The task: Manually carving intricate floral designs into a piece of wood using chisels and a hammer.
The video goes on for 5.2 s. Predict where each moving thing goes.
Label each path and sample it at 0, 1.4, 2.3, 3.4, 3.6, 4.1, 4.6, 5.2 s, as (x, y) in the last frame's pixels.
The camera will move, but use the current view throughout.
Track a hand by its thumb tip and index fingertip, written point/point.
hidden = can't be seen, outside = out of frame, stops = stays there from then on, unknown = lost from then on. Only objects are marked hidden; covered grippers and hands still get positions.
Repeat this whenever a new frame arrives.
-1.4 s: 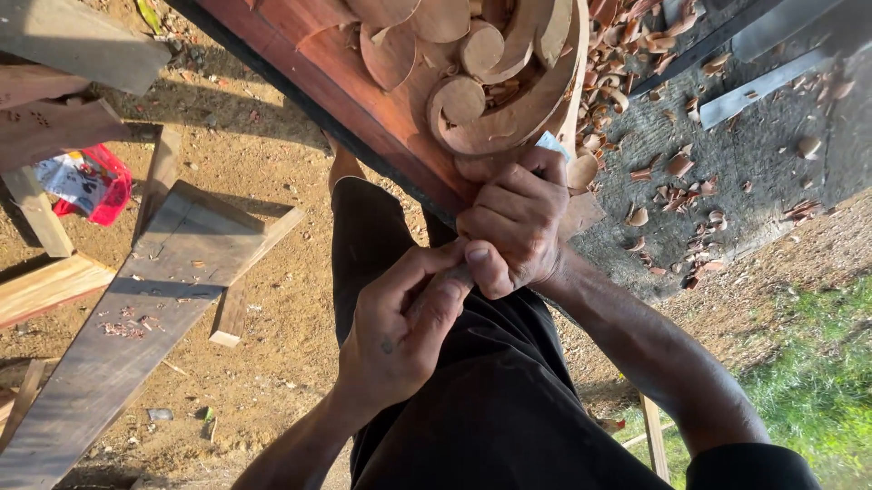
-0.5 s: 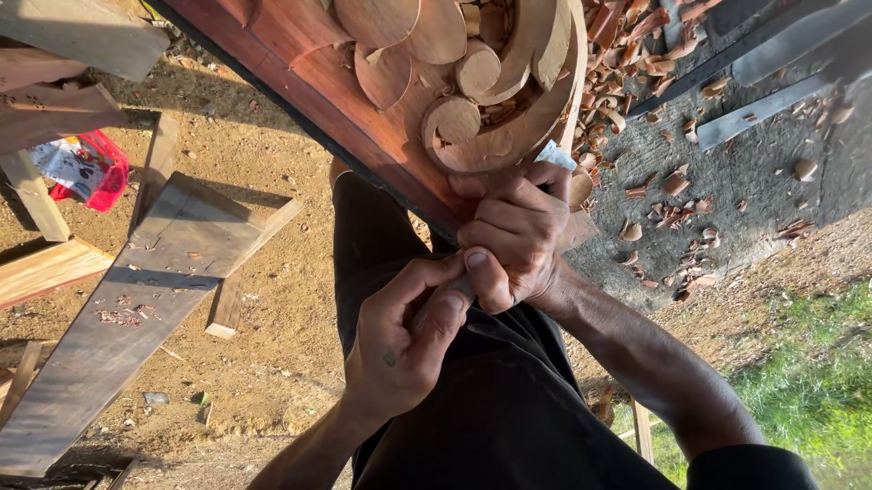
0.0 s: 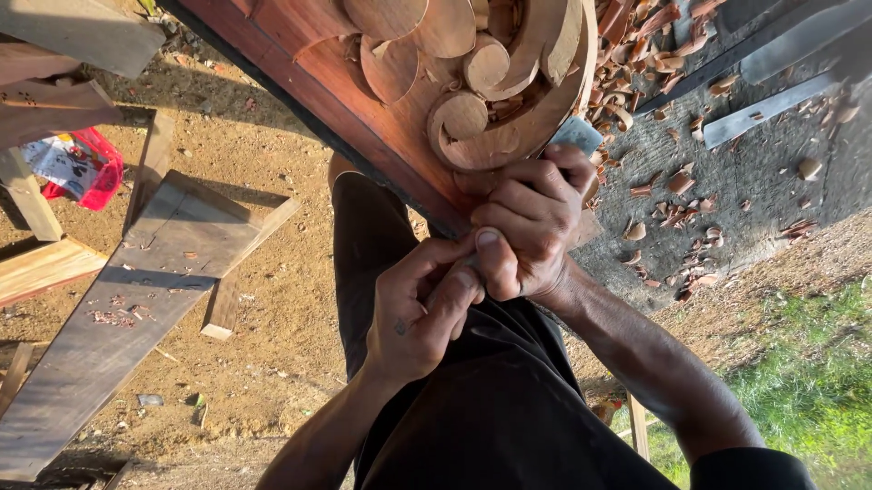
wide chisel with wooden handle: (504, 225) (461, 250) (471, 228) (471, 238) (470, 232) (479, 226) (459, 241) (464, 237)
left hand: (468, 271)/(483, 250) (424, 305)/(437, 279) (432, 271)/(449, 254) (434, 291)/(444, 267) (433, 286)/(444, 263) (443, 275)/(457, 256) (418, 300)/(437, 266) (427, 289)/(441, 266)
right hand: (479, 241)/(481, 217) (438, 287)/(446, 242) (454, 226)/(459, 216) (447, 237)/(458, 233) (450, 236)/(462, 231) (460, 227)/(467, 220) (429, 268)/(439, 230) (450, 239)/(450, 228)

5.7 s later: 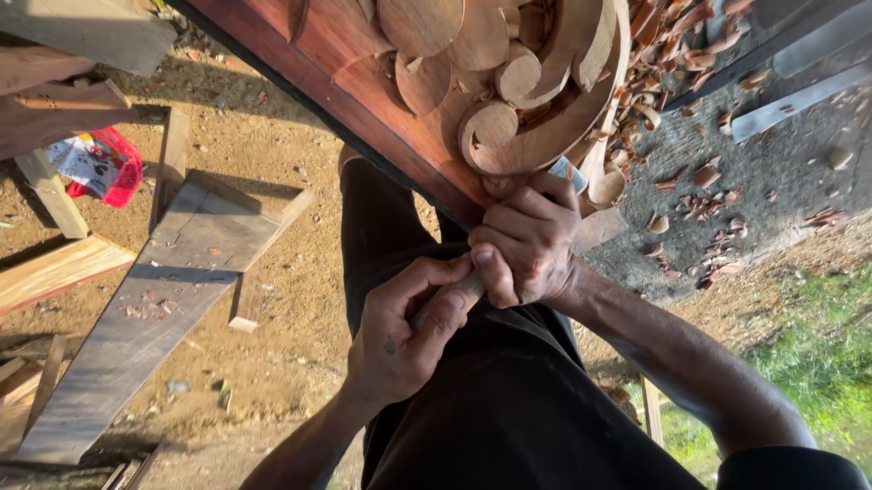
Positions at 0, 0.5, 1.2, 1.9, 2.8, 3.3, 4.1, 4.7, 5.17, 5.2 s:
wide chisel with wooden handle: (499, 252) (458, 279) (470, 261) (471, 253) (492, 230) (470, 268) (555, 339) (645, 376) (627, 348) (657, 343)
left hand: (460, 296)/(471, 278) (418, 337)/(433, 304) (425, 315)/(442, 289) (428, 299)/(441, 280) (448, 285)/(458, 269) (434, 327)/(447, 298) (519, 362)/(526, 326) (714, 228)/(760, 173) (654, 307)/(656, 267) (649, 343)/(641, 310)
right hand: (477, 250)/(478, 237) (442, 336)/(440, 260) (442, 310)/(454, 250) (447, 268)/(455, 243) (466, 240)/(472, 221) (442, 281)/(457, 262) (541, 304)/(545, 307) (694, 352)/(636, 357) (642, 307)/(634, 310) (642, 300)/(637, 299)

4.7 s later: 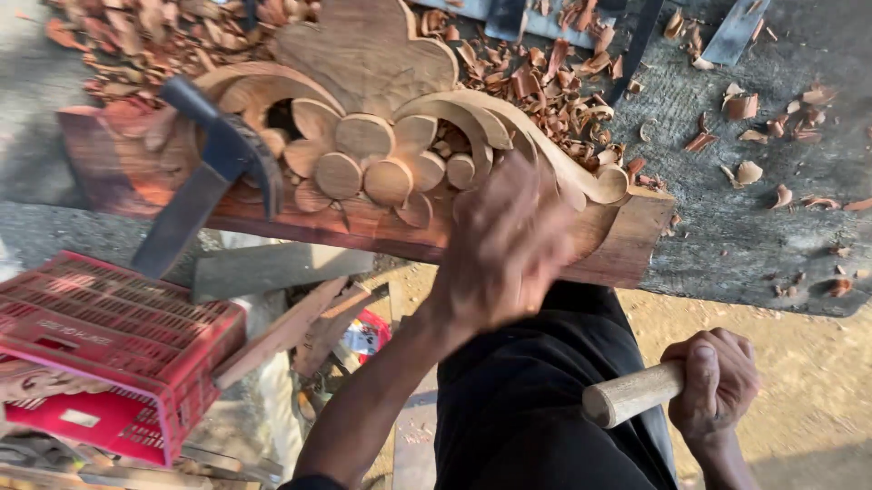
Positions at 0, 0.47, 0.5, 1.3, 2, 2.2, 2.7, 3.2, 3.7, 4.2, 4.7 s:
wide chisel with wooden handle: (674, 378) (615, 355) (606, 341) (527, 299) (520, 288) (515, 298) (514, 292) (511, 290) (501, 300) (509, 292) (501, 301)
left hand: (570, 244)/(565, 201) (565, 314)/(550, 285) (564, 342)/(548, 320) (517, 349)/(520, 314) (509, 340)/(516, 323) (499, 347)/(507, 320) (506, 339)/(511, 319) (506, 336)/(509, 318) (494, 350)/(500, 324) (508, 339)/(516, 318) (498, 347)/(506, 321)
right hand: (702, 340)/(671, 363) (605, 315)/(613, 320) (595, 310)/(603, 310) (525, 338)/(525, 292) (503, 294)/(511, 282) (505, 327)/(516, 290) (500, 301)/(513, 293) (494, 301)/(500, 290) (492, 313)/(501, 296) (493, 323)/(504, 301) (491, 332)/(499, 301)

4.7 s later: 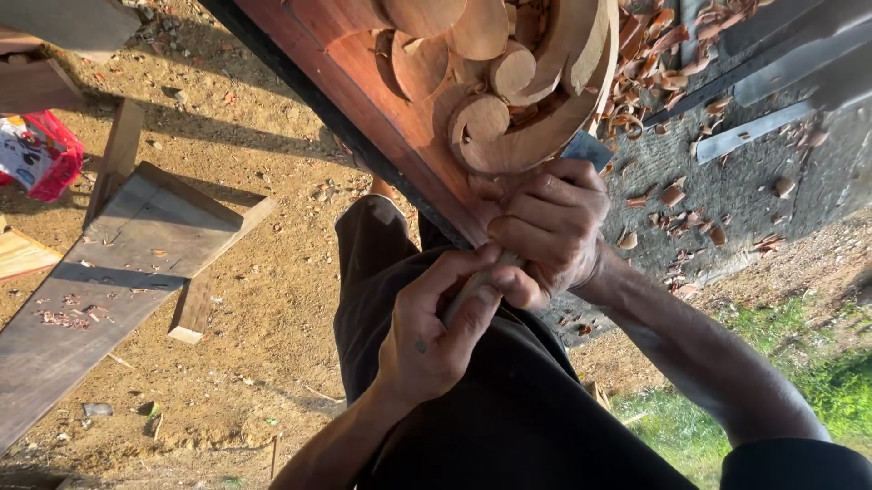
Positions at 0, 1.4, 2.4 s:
wide chisel with wooden handle: (518, 235) (512, 243) (537, 225)
left hand: (487, 291)/(498, 261) (485, 304)/(491, 266) (511, 285)/(522, 268)
right hand: (496, 271)/(503, 233) (482, 292)/(490, 239) (510, 253)/(514, 228)

